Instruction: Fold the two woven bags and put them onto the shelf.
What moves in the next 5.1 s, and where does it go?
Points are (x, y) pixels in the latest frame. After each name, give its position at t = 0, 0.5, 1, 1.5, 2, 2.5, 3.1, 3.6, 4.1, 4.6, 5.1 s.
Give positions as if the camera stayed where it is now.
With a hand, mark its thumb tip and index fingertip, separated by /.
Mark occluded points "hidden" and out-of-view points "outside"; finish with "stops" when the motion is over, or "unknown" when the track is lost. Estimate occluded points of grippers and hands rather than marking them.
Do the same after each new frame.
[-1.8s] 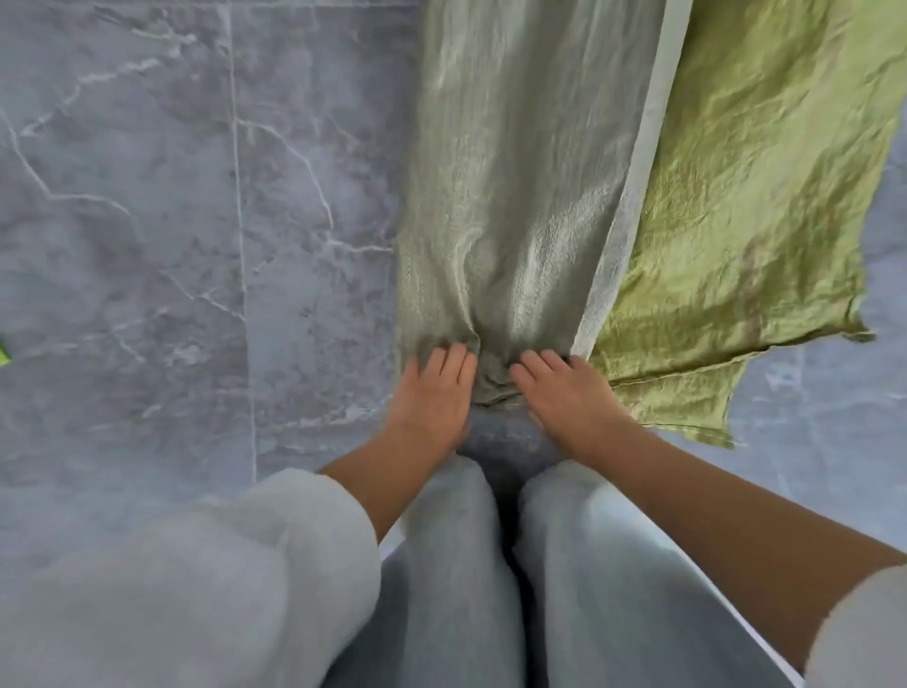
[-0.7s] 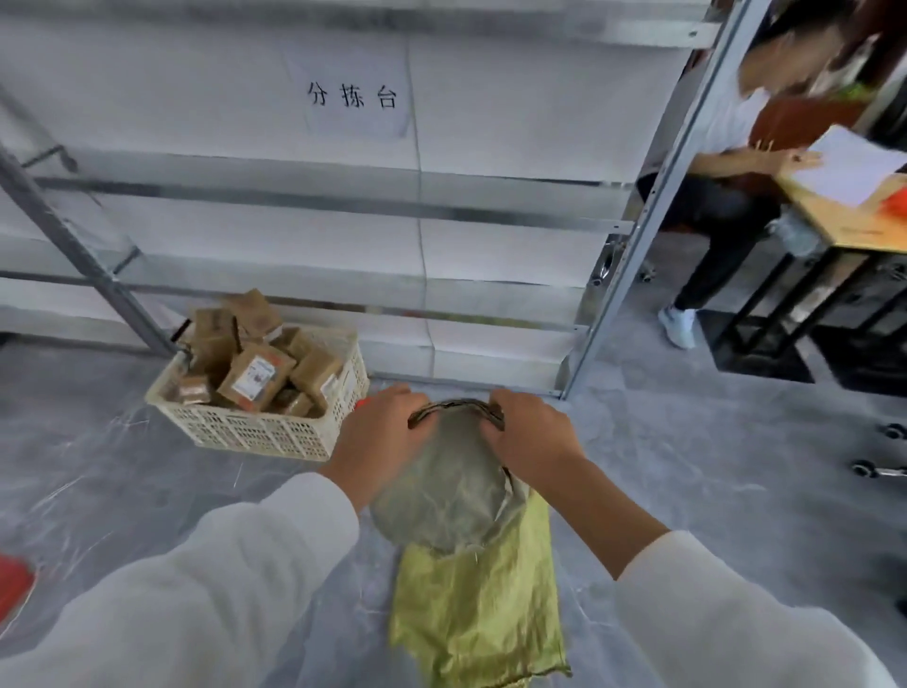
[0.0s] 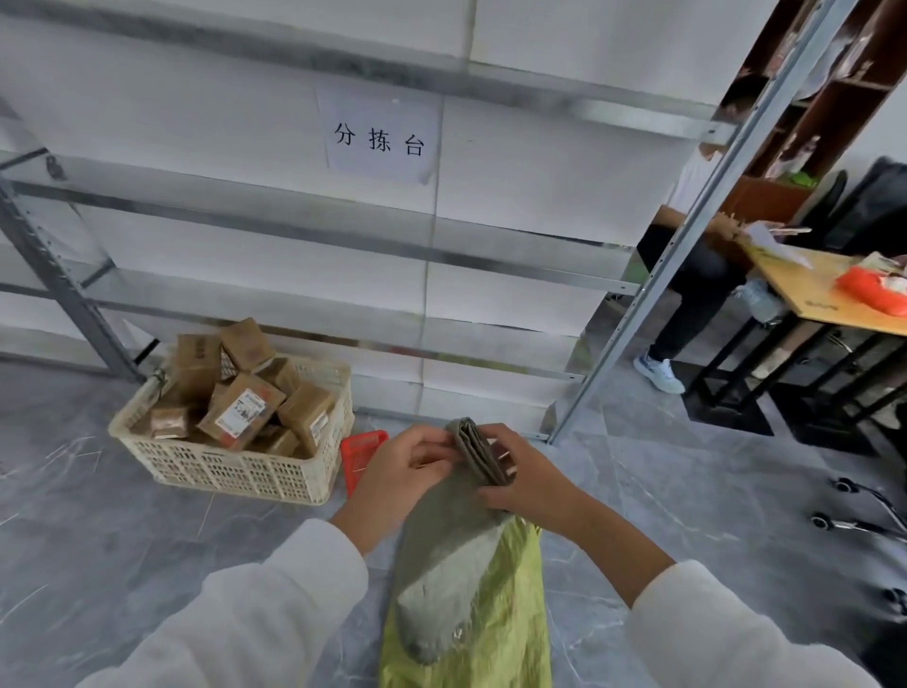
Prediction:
grey woven bag: (448, 546) (440, 490) (475, 520) (482, 553) (491, 587) (495, 556) (482, 551) (493, 532) (461, 546) (482, 529) (469, 538)
left hand: (448, 465)/(456, 443) (457, 480)/(446, 459) (463, 418)/(464, 406) (474, 448)/(481, 442) (506, 517)/(491, 483) (517, 466)/(503, 429) (516, 459)/(513, 435) (497, 451)/(513, 373) (482, 441)/(502, 411) (476, 439)/(473, 369) (455, 414)/(460, 404)
right hand: (473, 492)/(465, 436) (474, 391)/(459, 370) (492, 405)/(489, 388) (494, 446)/(490, 450) (514, 486)/(509, 471) (534, 440)/(524, 466) (510, 466)/(514, 421) (525, 398)/(515, 405) (486, 443)/(491, 404) (504, 405)/(499, 399) (494, 456)/(509, 391)

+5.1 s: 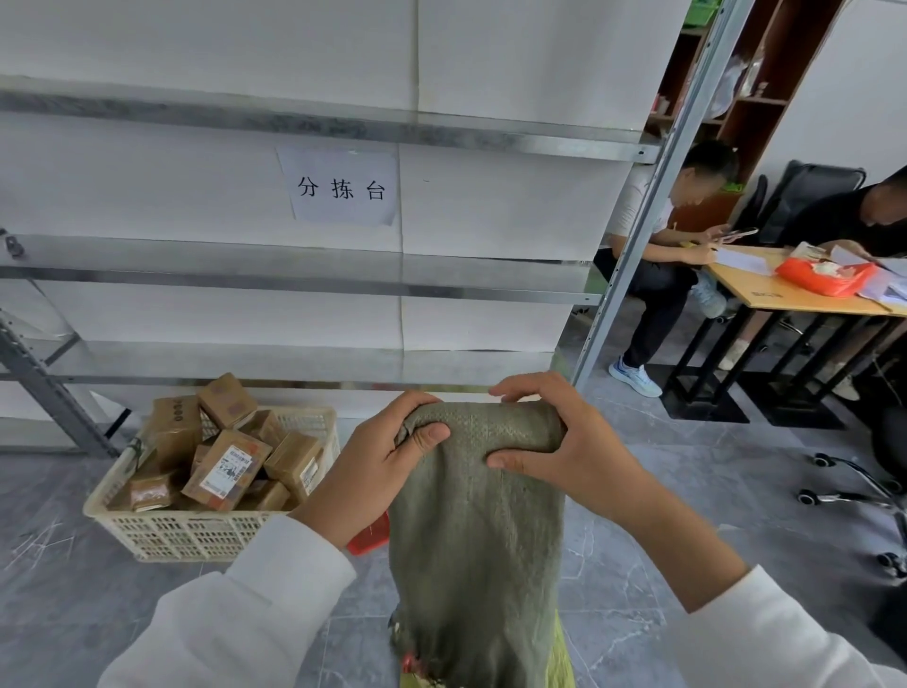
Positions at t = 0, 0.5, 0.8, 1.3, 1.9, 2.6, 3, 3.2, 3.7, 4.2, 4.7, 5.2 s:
grey woven bag: (476, 536) (491, 541) (482, 545) (478, 539) (462, 538) (479, 550) (500, 548) (506, 550) (472, 524) (447, 521) (426, 503) (442, 498)
left hand: (448, 423)/(452, 415) (484, 467)/(477, 401) (469, 436)/(468, 409) (477, 445)/(454, 381) (471, 443)/(445, 429) (479, 473)/(455, 412) (473, 479)/(450, 426) (474, 499)/(442, 411) (457, 466)/(442, 437) (454, 483)/(424, 404) (437, 459)/(414, 417) (450, 468)/(403, 379)
right hand: (488, 457)/(493, 396) (511, 409)/(506, 416) (498, 473)/(509, 397) (504, 450)/(515, 419) (495, 473)/(518, 390) (512, 462)/(512, 418) (499, 470)/(510, 441) (513, 448)/(511, 446) (483, 484)/(502, 418) (481, 454)/(491, 433) (451, 494)/(489, 417) (486, 423)/(469, 426)

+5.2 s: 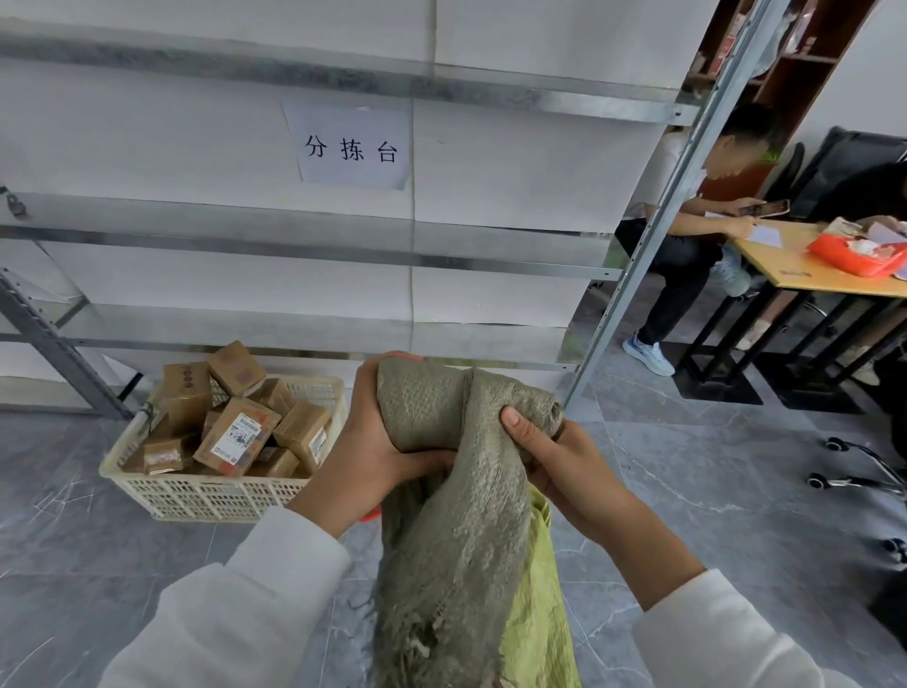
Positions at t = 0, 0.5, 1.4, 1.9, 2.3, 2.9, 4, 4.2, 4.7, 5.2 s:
grey woven bag: (456, 489) (453, 492) (448, 502) (469, 483) (491, 448) (541, 392) (440, 225) stops
left hand: (466, 458)/(417, 361) (444, 458)/(429, 411) (479, 475)/(438, 376) (463, 441)/(434, 437) (497, 481)/(437, 388) (496, 401)/(487, 400) (428, 240)/(410, 226) (434, 224)/(416, 214) (430, 229)/(418, 224) (415, 237)/(411, 236)
right hand: (505, 412)/(486, 412) (486, 464)/(511, 376) (491, 433)/(483, 437) (479, 498)/(507, 435) (517, 449)/(521, 433) (590, 373)/(583, 366) (465, 230)/(481, 225) (467, 223)/(478, 219) (468, 226)/(469, 225) (481, 243)/(484, 231)

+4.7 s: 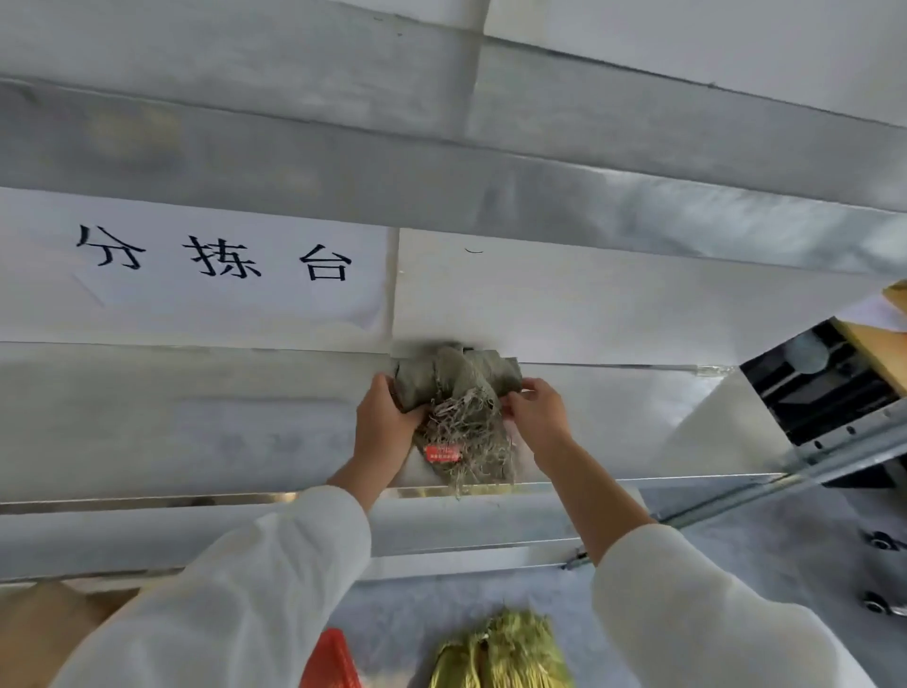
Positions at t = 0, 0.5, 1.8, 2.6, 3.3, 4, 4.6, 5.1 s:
grey woven bag: (458, 406) (407, 685) (407, 685) (407, 685) (407, 685) (407, 685) (407, 685) hidden
green woven bag: (503, 655) (503, 655) (503, 655) outside outside outside outside outside
left hand: (430, 404)/(402, 394) (406, 481)/(394, 464) outside outside outside outside unknown
right hand: (512, 399)/(511, 388) (563, 495)/(561, 445) outside outside outside outside unknown

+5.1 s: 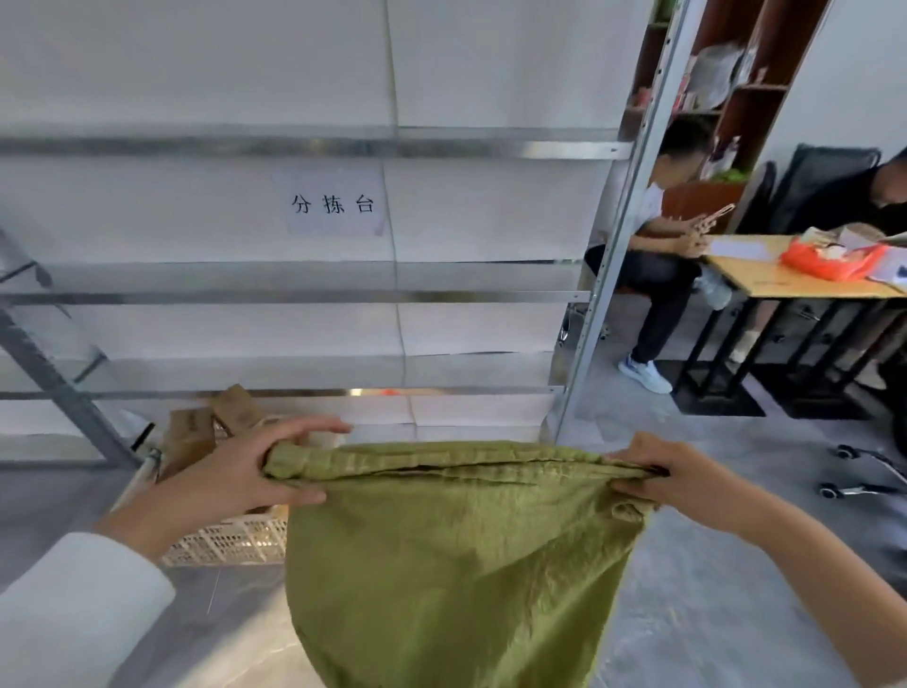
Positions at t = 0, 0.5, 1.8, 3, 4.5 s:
green woven bag: (461, 567) (409, 553) (496, 354) (474, 441) (500, 451)
left hand: (326, 505)/(351, 436) (335, 470)/(353, 464) (474, 249)/(466, 246) (488, 317)/(489, 293) (517, 355)/(491, 364)
right hand: (612, 490)/(598, 480) (499, 439)/(472, 430) (521, 281)/(532, 229) (491, 323)/(489, 349) (507, 317)/(511, 343)

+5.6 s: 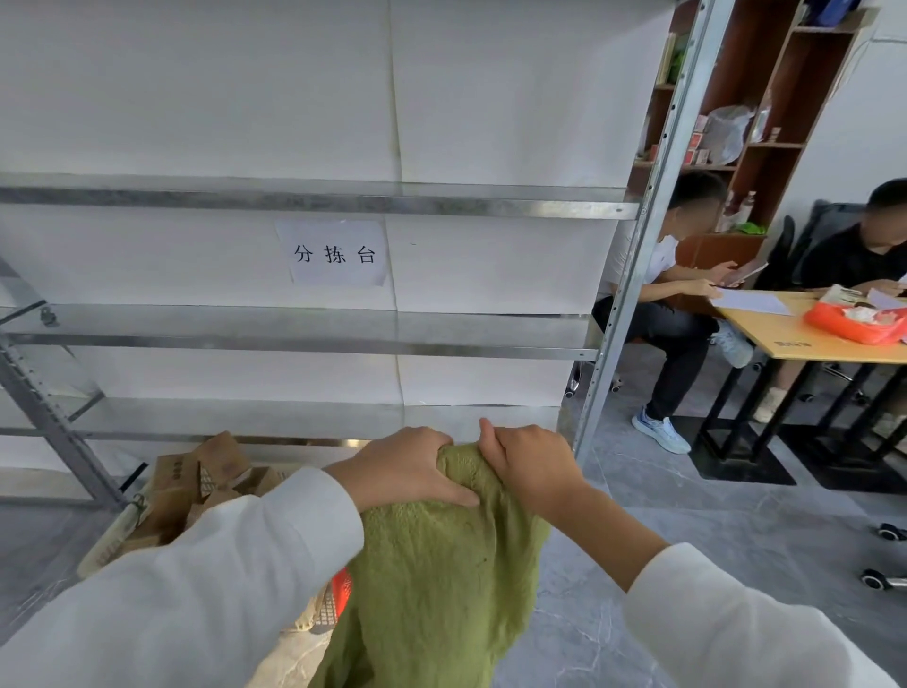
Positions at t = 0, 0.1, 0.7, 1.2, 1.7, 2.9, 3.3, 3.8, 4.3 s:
green woven bag: (439, 575) (441, 576) (457, 573) (466, 611) (471, 615) (460, 590) (428, 605) (449, 604) (408, 614)
left hand: (485, 500)/(459, 473) (486, 517)/(458, 443) (488, 499)/(483, 487) (483, 525)/(462, 508) (499, 557)/(475, 496) (484, 494)/(465, 458) (496, 519)/(480, 494) (462, 522)/(442, 480) (491, 557)/(458, 477)
right hand: (482, 438)/(498, 459) (489, 417)/(513, 458) (478, 436)/(503, 465) (493, 463)/(508, 500) (497, 473)/(505, 491) (495, 425)/(518, 467) (481, 450)/(504, 468) (469, 453)/(486, 483) (479, 452)/(498, 497)

